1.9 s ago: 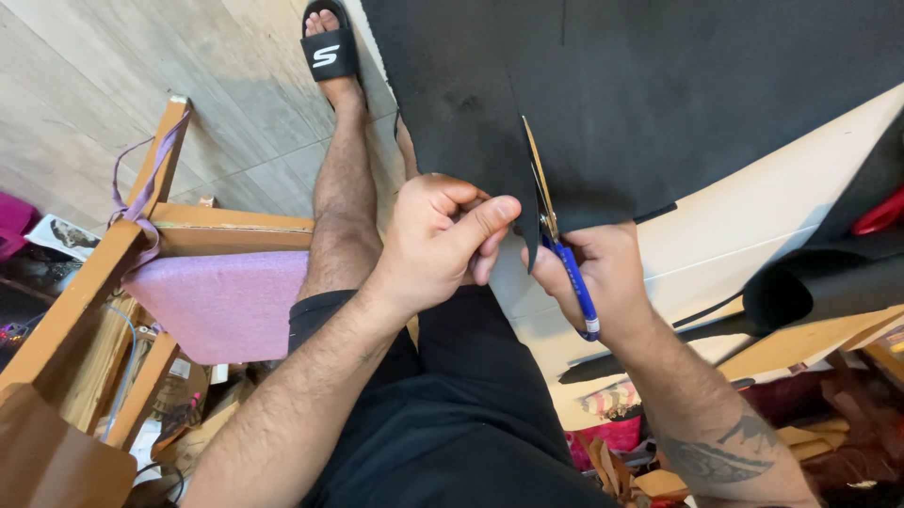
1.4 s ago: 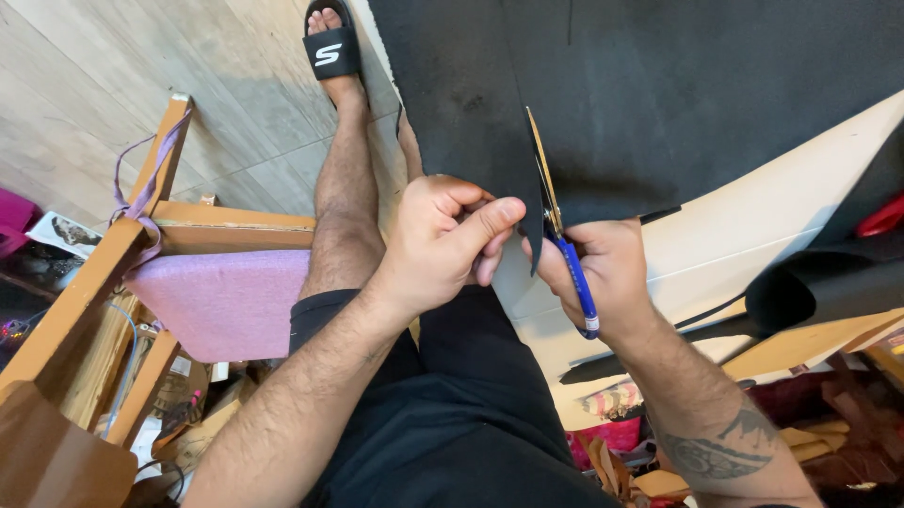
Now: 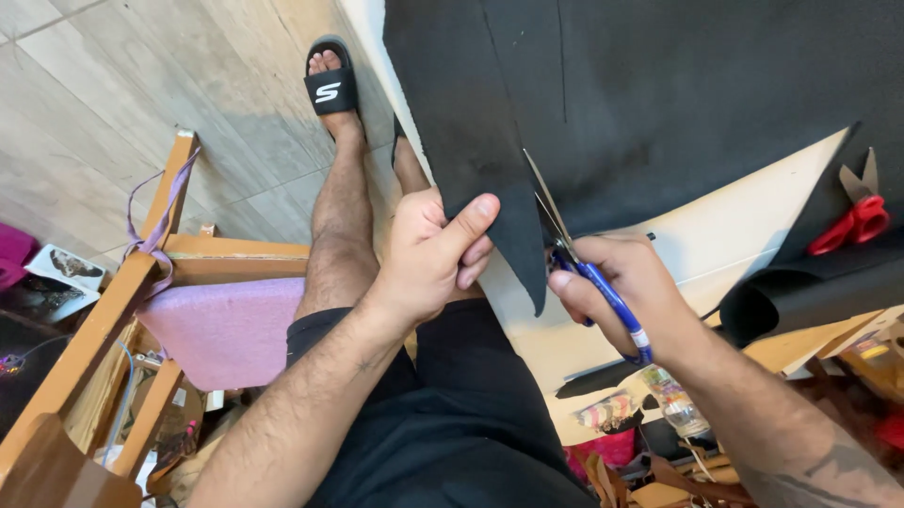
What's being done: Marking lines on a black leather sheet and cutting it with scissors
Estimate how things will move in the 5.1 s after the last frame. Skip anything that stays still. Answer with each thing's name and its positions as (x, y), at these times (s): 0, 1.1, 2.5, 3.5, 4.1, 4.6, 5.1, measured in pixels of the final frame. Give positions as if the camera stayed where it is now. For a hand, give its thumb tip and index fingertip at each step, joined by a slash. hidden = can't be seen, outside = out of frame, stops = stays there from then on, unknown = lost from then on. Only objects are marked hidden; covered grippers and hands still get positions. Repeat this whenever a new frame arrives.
blue-handled scissors: (568, 254) (557, 245) (557, 240) (551, 227) (546, 215) (549, 206) (551, 206)
right hand: (547, 272)/(579, 311) (531, 254)/(565, 279) (528, 245)/(557, 287) (526, 227)/(553, 276) (525, 216)/(547, 255) (523, 208)/(534, 236) (517, 200)/(529, 244)

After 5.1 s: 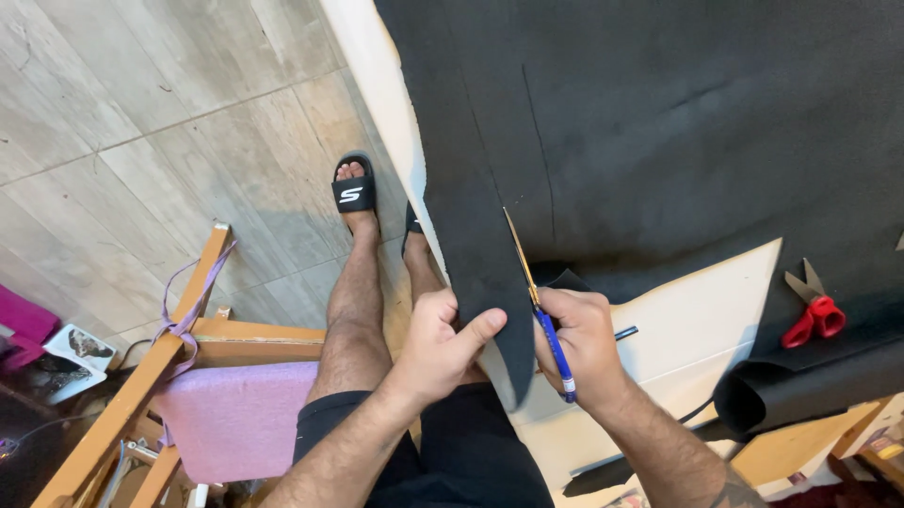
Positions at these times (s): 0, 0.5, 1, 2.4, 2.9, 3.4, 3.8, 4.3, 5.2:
blue-handled scissors: (537, 302) (533, 284) (529, 283) (520, 236) (516, 219) (515, 210) (511, 201) (505, 179) (498, 158)
black leather strip: (487, 282) (482, 261) (481, 257) (473, 252) (469, 252) (474, 260) (477, 264) stops
left hand: (501, 299)/(490, 316) (473, 266)/(472, 296) (470, 269)/(469, 301) (475, 263)/(466, 299) (476, 265)/(463, 304) (476, 266)/(462, 303) (476, 272)/(456, 307) (478, 278)/(452, 306) (480, 278)/(449, 310)
right hand: (509, 297)/(521, 333) (505, 294)/(531, 332) (497, 281)/(522, 322) (496, 246)/(519, 292) (494, 232)/(501, 251) (490, 220)/(493, 242) (483, 204)/(509, 250) (477, 190)/(530, 235) (469, 165)/(525, 213)

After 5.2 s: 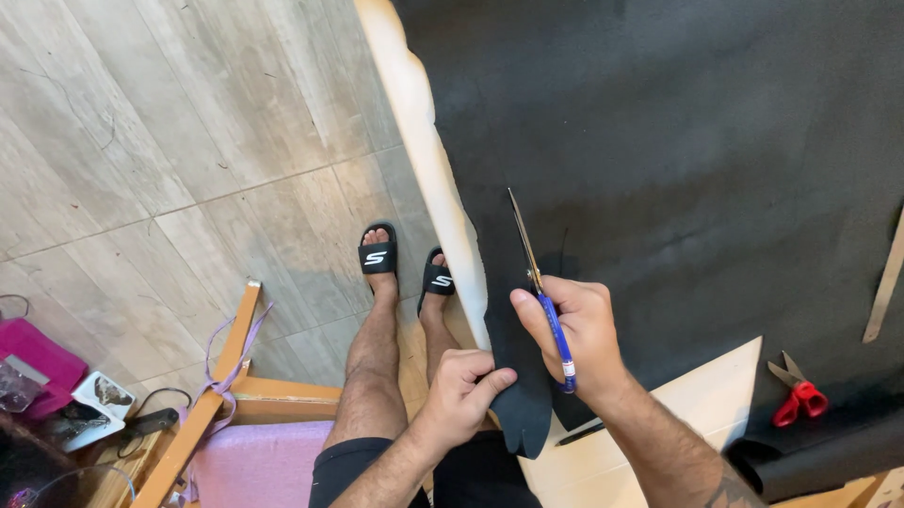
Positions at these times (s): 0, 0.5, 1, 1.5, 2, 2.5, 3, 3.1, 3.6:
blue-handled scissors: (537, 285) (534, 268) (533, 249) (526, 232) (522, 210) (517, 186) (513, 178) (516, 172) (499, 164)
black leather strip: (516, 353) (515, 349) (517, 345) (517, 341) (520, 337) (519, 332) (522, 332) (521, 328) (476, 344)
left hand: (516, 369)/(488, 393) (515, 369)/(489, 392) (516, 367)/(484, 391) (517, 367)/(485, 391) (519, 366)/(484, 389) (519, 366)/(487, 388) (520, 367)/(490, 389) (518, 369)/(489, 391) (475, 384)/(435, 405)
right hand: (515, 290)/(557, 327) (512, 275)/(554, 315) (510, 256)/(557, 298) (506, 239)/(549, 281) (503, 220)/(544, 265) (494, 198)/(536, 246) (492, 181)/(540, 231) (494, 182)/(542, 231) (481, 181)/(511, 222)

